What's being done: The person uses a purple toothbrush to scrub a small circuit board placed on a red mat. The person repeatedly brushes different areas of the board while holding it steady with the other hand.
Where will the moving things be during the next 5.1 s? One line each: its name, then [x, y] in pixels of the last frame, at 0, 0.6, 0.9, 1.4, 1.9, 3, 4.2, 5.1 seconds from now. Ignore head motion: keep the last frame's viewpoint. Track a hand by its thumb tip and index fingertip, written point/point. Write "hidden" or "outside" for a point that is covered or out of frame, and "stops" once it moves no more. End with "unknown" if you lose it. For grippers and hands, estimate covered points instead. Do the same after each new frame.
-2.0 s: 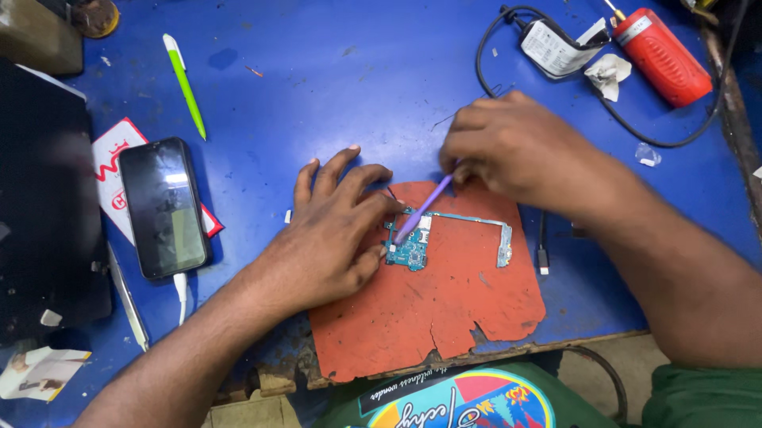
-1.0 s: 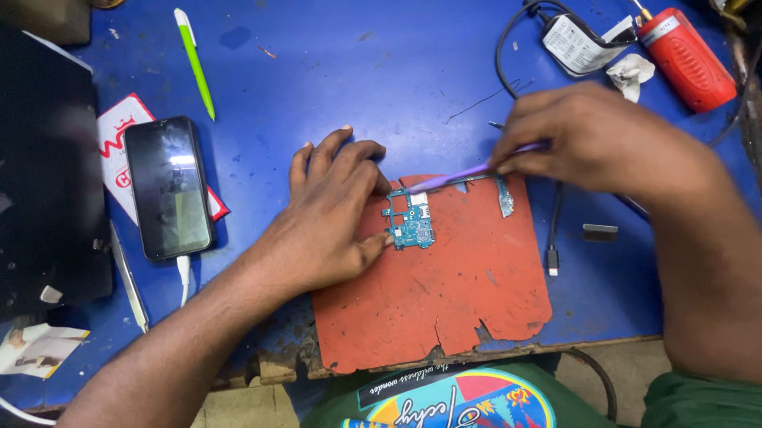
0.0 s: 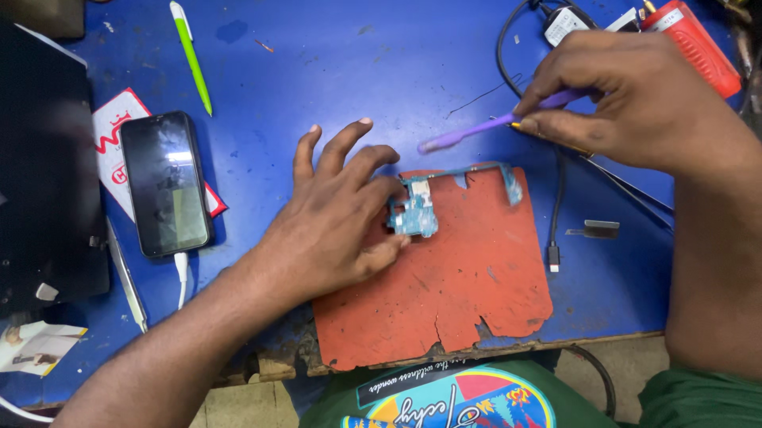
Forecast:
purple toothbrush: [493, 122] [480, 158] [471, 160] [439, 222] [451, 200] [436, 202] [439, 201] [467, 176]
small blue circuit board: [420, 206] [418, 229] [416, 230] [425, 248] [427, 247] stops
left hand: [396, 241]/[392, 194] [388, 212]/[395, 191] [403, 266]/[396, 194] [397, 273]/[419, 215] [395, 274]/[414, 218] [401, 273]/[413, 194] [400, 274]/[411, 207] [398, 273]/[410, 204]
right hand: [536, 127]/[537, 107] [518, 152]/[517, 128] [503, 146]/[498, 130] [473, 182]/[460, 180] [480, 181]/[469, 180] [469, 171]/[462, 163] [479, 169]/[471, 162] [479, 169]/[467, 164]

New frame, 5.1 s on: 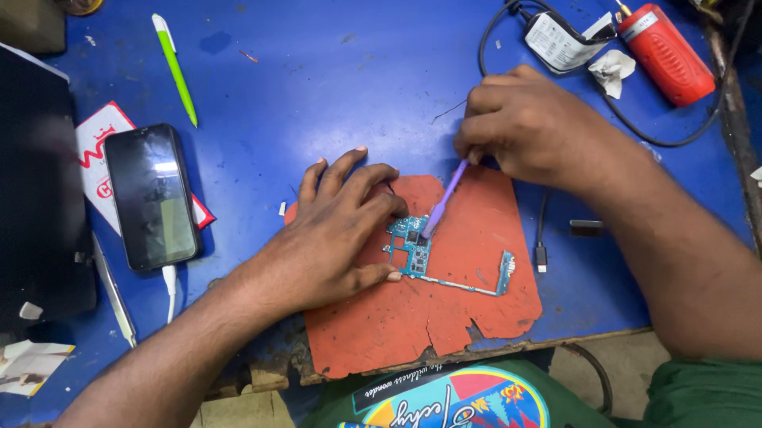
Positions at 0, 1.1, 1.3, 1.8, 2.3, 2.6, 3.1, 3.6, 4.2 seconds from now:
purple toothbrush: [454, 182] [444, 201] [443, 207] [443, 199] [444, 179] [441, 177] [426, 215] [451, 187] [435, 220]
right hand: [465, 175]/[454, 171] [471, 183]/[456, 178] [472, 185]/[455, 181] [470, 173]/[455, 167] [465, 173]/[455, 168] [463, 171]/[452, 165] [468, 180]/[455, 179] [470, 183]/[448, 176] [472, 191]/[448, 190]

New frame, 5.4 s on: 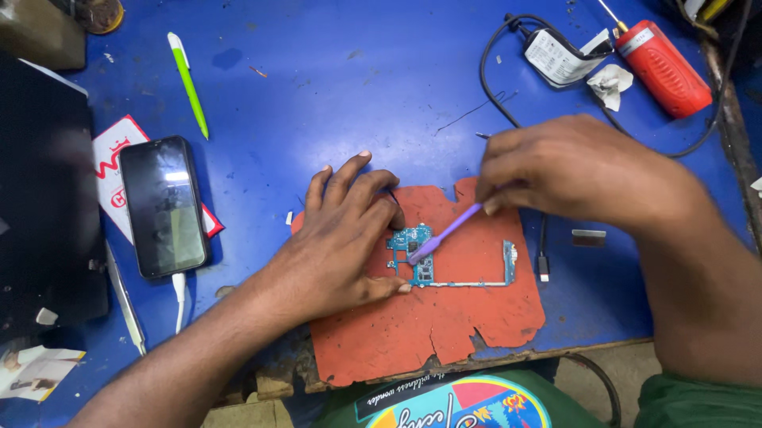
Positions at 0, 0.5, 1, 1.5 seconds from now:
purple toothbrush: [462, 219] [450, 217] [467, 213] [446, 220]
right hand: [501, 205]/[491, 192] [483, 225]/[474, 202] [502, 226]/[493, 207] [494, 223]/[483, 203]

